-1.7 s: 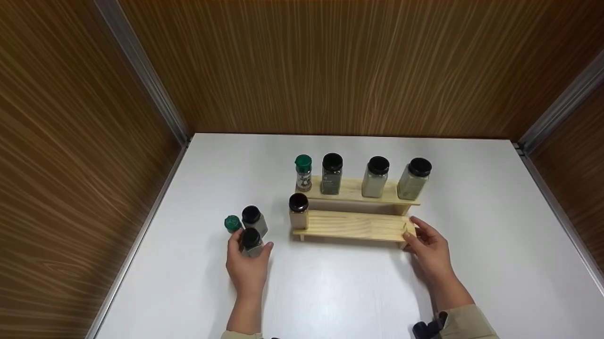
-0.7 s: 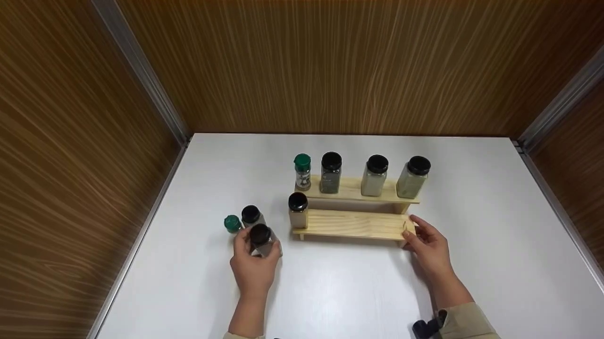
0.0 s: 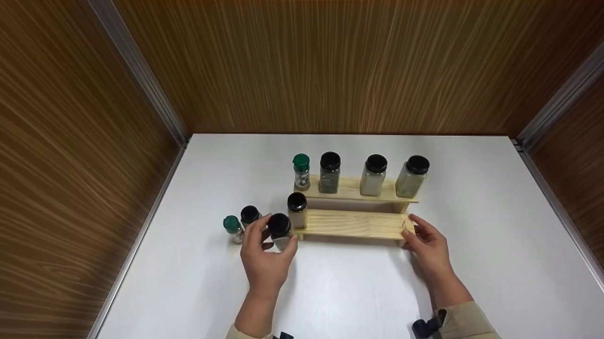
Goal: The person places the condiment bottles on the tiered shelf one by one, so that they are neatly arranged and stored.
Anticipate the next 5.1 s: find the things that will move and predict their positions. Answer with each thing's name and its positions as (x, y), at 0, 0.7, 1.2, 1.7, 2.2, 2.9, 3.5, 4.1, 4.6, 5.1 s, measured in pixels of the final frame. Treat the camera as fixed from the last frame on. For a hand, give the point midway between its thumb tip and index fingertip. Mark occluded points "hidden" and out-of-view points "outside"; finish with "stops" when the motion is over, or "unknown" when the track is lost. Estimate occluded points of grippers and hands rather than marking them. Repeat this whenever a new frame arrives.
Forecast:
black-capped jar of pale spice: (280, 231) (317, 226) (330, 227) (333, 221) (333, 216) stops
left hand: (289, 223) (325, 217) (341, 218) (343, 214) (343, 209) (342, 208) (339, 207) (321, 210) (299, 209) (284, 211)

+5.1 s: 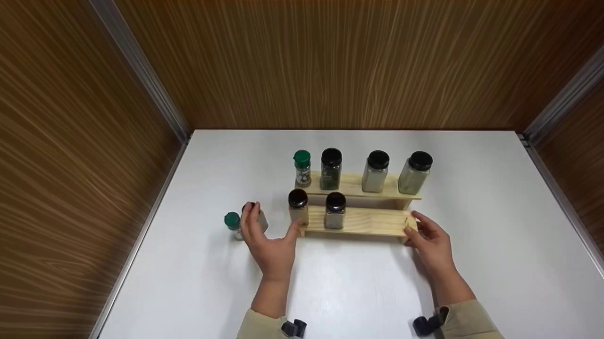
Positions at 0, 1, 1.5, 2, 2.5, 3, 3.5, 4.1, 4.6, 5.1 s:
black-capped jar of gray-green spice: (256, 218) (257, 217) (260, 216) (261, 215) (262, 216) (263, 217) (264, 219) (261, 217) (265, 212) (282, 209)
left hand: (285, 207) (266, 204) (268, 204) (269, 207) (272, 207) (269, 208) (271, 212) (267, 209) (271, 204) (289, 201)

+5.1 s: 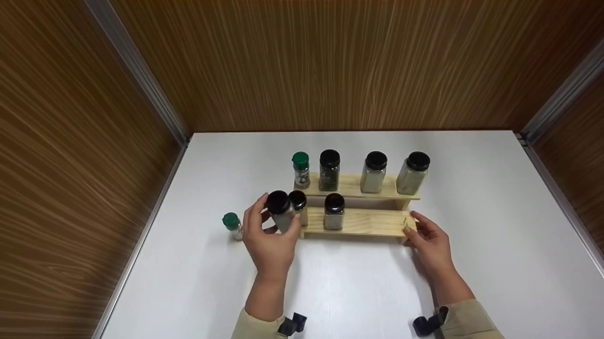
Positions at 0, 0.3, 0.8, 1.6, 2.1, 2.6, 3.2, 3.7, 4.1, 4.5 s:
black-capped jar of gray-green spice: (281, 211) (295, 206) (333, 207) (372, 212) (376, 213) (375, 214) (376, 210) stops
left hand: (288, 202) (302, 197) (341, 198) (381, 204) (384, 206) (384, 208) (380, 203) (388, 204) (373, 202) (337, 199)

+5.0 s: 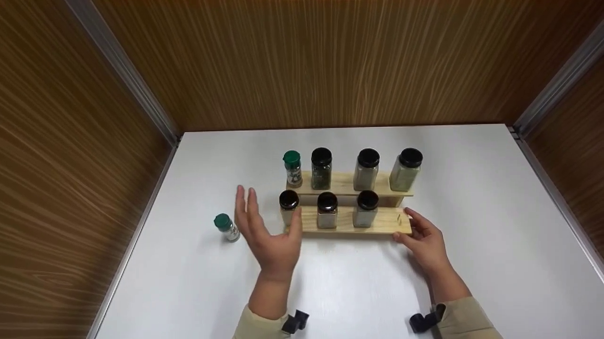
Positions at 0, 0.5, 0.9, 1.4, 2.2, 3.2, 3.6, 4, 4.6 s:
small green-capped spice bottle: (226, 227) (226, 227) (226, 227) (226, 227) (226, 227) (246, 206) (276, 204) (321, 203) (384, 214)
left hand: (280, 196) (243, 204) (233, 212) (229, 217) (231, 218) (248, 198) (277, 198) (323, 198) (387, 208)

